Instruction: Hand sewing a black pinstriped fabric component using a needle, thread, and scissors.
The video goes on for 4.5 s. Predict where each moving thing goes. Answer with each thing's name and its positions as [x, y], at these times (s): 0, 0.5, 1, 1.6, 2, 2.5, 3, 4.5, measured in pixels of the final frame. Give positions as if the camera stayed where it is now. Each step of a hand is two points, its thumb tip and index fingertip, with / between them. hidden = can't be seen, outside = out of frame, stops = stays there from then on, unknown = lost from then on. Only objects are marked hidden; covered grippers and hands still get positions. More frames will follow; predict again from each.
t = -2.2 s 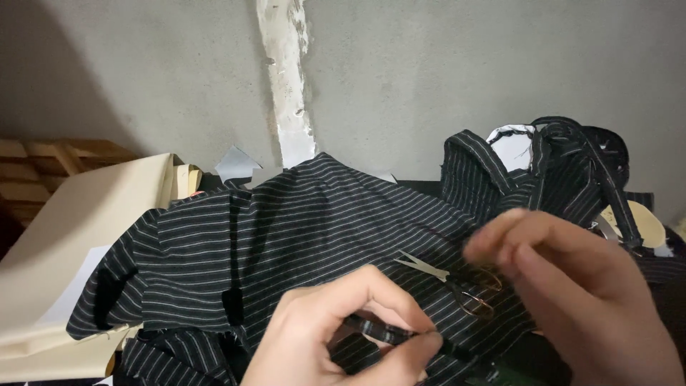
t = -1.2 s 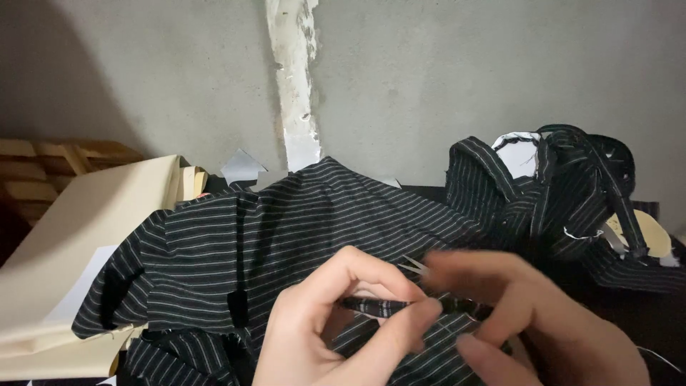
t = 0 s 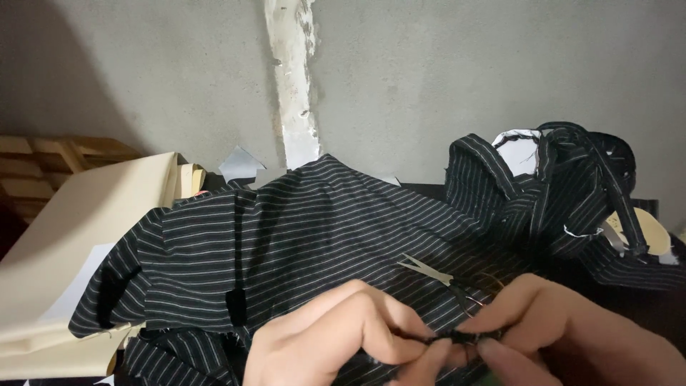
narrow black pinstriped fabric strip: [456, 339] [461, 317] [495, 347] [502, 371] hidden hidden hidden [456, 385]
sewing needle with black thread: [472, 341] [466, 327] [483, 297] [460, 224] [453, 196] [483, 201] [480, 191] hidden
left hand: [448, 327]/outside [412, 321]/[446, 356] [418, 351]/[457, 341] [485, 359]/outside [406, 369]/outside [325, 339]/[312, 345] [318, 335]/[319, 346] [455, 381]/outside
right hand: [482, 343]/[492, 374] [480, 335]/[469, 326] [552, 381]/[535, 356] [474, 228]/[449, 242] [455, 199]/[449, 203] [485, 206]/[485, 213] [486, 208]/[476, 207] [560, 374]/[518, 381]

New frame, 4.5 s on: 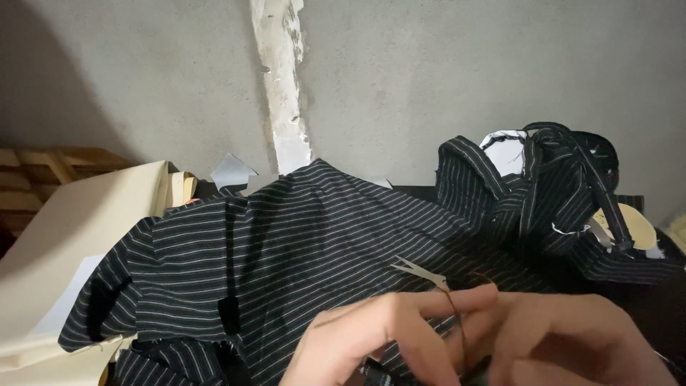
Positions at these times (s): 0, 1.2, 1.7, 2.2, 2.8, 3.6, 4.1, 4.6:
narrow black pinstriped fabric strip: [429, 381] [391, 362] outside [424, 347] [422, 323] [425, 326] [421, 328] [439, 332]
sewing needle with black thread: hidden [528, 272] [681, 162] [602, 216] [446, 323] [451, 332] [436, 337] [444, 338]
left hand: [420, 374]/[441, 385] [443, 360]/[404, 377] outside [407, 340]/[387, 348] [432, 343]/[404, 345] [438, 336]/[411, 360] [411, 311]/[368, 372] [397, 307]/[407, 346]
right hand: [534, 366]/[497, 375] [531, 231]/[507, 240] [684, 160]/[684, 165] [657, 199]/[668, 192] [462, 331]/[460, 347] [461, 329]/[454, 340] [463, 355]/[462, 365] [459, 351]/[472, 368]

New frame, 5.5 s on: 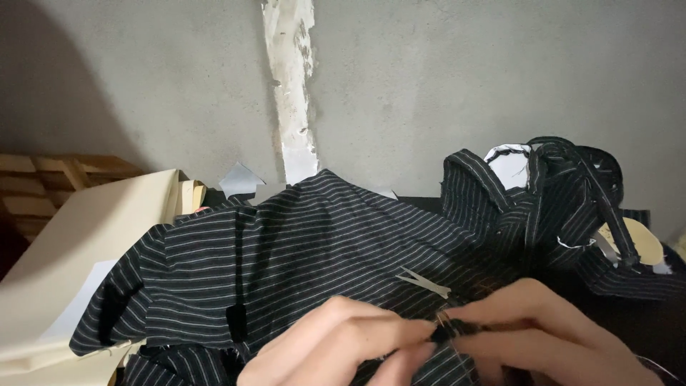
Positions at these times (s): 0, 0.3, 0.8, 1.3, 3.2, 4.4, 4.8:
narrow black pinstriped fabric strip: [445, 330] [450, 332] [460, 351] [450, 381] [474, 375] [459, 384] [461, 371]
sewing needle with black thread: [446, 327] [446, 325] [461, 306] [532, 205] hidden hidden hidden
left hand: [424, 315]/[439, 329] [428, 327]/[449, 334] [430, 327]/[452, 363] [415, 352]/outside [381, 339]/[437, 356] [403, 372]/[443, 379] [435, 368]/[457, 378]
right hand: outside/[443, 329] [475, 378]/[449, 353] [511, 331]/[470, 309] [540, 210]/[536, 214] outside/[504, 385] outside [494, 378]/[493, 385]

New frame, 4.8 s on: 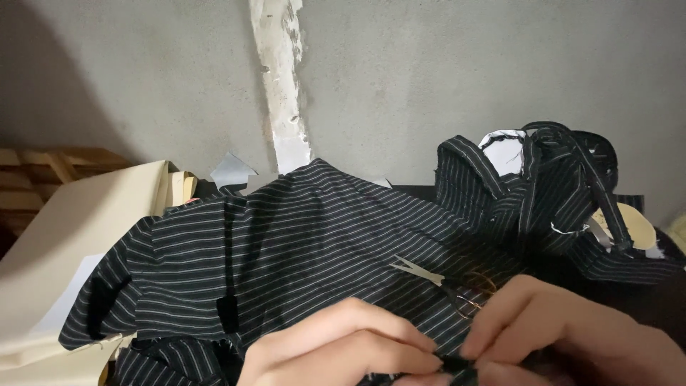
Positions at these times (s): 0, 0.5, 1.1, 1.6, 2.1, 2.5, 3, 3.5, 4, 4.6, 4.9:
narrow black pinstriped fabric strip: [452, 367] [448, 370] [440, 342] [438, 351] [448, 318] [445, 336] [464, 372] [435, 329] [411, 301] [396, 284] [372, 269]
sewing needle with black thread: hidden hidden [466, 374] [455, 361] [431, 318] [439, 324] [466, 328] [508, 295] [457, 323] [450, 303] [478, 315]
left hand: [423, 368]/[448, 377] [436, 346]/outside [411, 333]/[383, 367] [411, 334]/[386, 376] [439, 325]/outside [430, 342]/outside [445, 349]/outside [396, 328]/[386, 385] [381, 300]/[349, 328] [357, 281]/[331, 311] [320, 267]/[295, 296]
right hand: [487, 372]/[486, 379] outside/[475, 377] [492, 378]/[484, 377] [493, 382]/outside [448, 343]/[435, 367] [502, 385]/[457, 361] [473, 309]/[458, 328] [518, 274]/[508, 292] [459, 336]/[494, 343] [457, 302]/[491, 317] [478, 316]/[518, 324]

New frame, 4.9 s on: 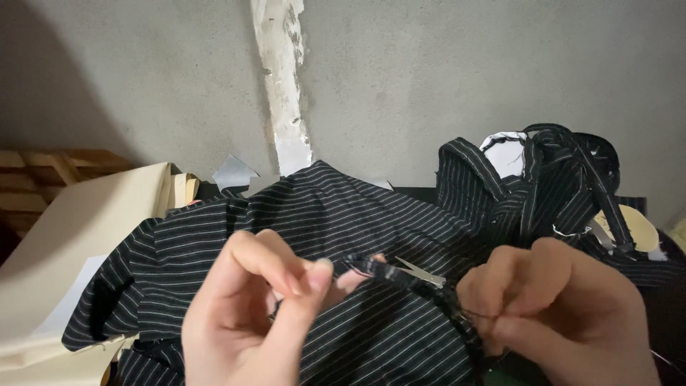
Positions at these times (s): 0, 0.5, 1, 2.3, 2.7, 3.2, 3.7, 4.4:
narrow black pinstriped fabric strip: [377, 270] [351, 254] [360, 256] [401, 285] [404, 289] [386, 266] [369, 266] [370, 267]
sewing needle with black thread: [482, 316] hidden hidden hidden [422, 315] [444, 287] [452, 340] [385, 369]
left hand: [326, 269]/[301, 297] [295, 250]/[270, 282] [303, 252]/[282, 280] [364, 282]/[347, 313] [367, 281]/[355, 313] [344, 256]/[326, 288] [338, 242]/[329, 269] [342, 238]/[327, 260]
right hand: [482, 318]/[523, 326] [591, 366]/[569, 374] [508, 350]/[500, 359] [466, 338]/[452, 327] [419, 329]/[447, 345] [464, 280]/[500, 302] [439, 351]/[474, 350] [381, 370]/[386, 368]

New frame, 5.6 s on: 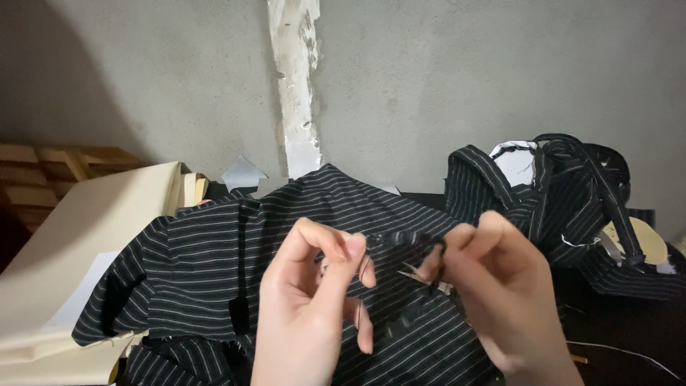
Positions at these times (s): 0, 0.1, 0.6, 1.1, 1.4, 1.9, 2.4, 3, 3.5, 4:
narrow black pinstriped fabric strip: [397, 238] [408, 236] [418, 296] [445, 346] [444, 346] [456, 358] [452, 309] [451, 320] [457, 323] [460, 335]
sewing needle with black thread: [445, 252] [457, 226] [540, 196] [576, 182] [600, 183] [567, 198] [491, 350] [475, 323] [480, 327] [481, 335]
left hand: [359, 238]/[346, 265] [368, 242]/[353, 269] [400, 292]/[376, 308] [427, 337]/[413, 345] [422, 336]/[410, 340] [441, 352]/[413, 360] [445, 309]/[409, 305] [455, 339]/[435, 322] [462, 337]/[447, 326] [473, 350]/[433, 361]
right hand: [447, 255]/[466, 275] [464, 239]/[484, 263] [528, 213]/[534, 236] [574, 183]/[581, 209] [603, 186]/[601, 209] [570, 197]/[568, 215] [506, 331]/[509, 348] [495, 324]/[508, 343] [499, 326]/[520, 361] [508, 332]/[520, 365]

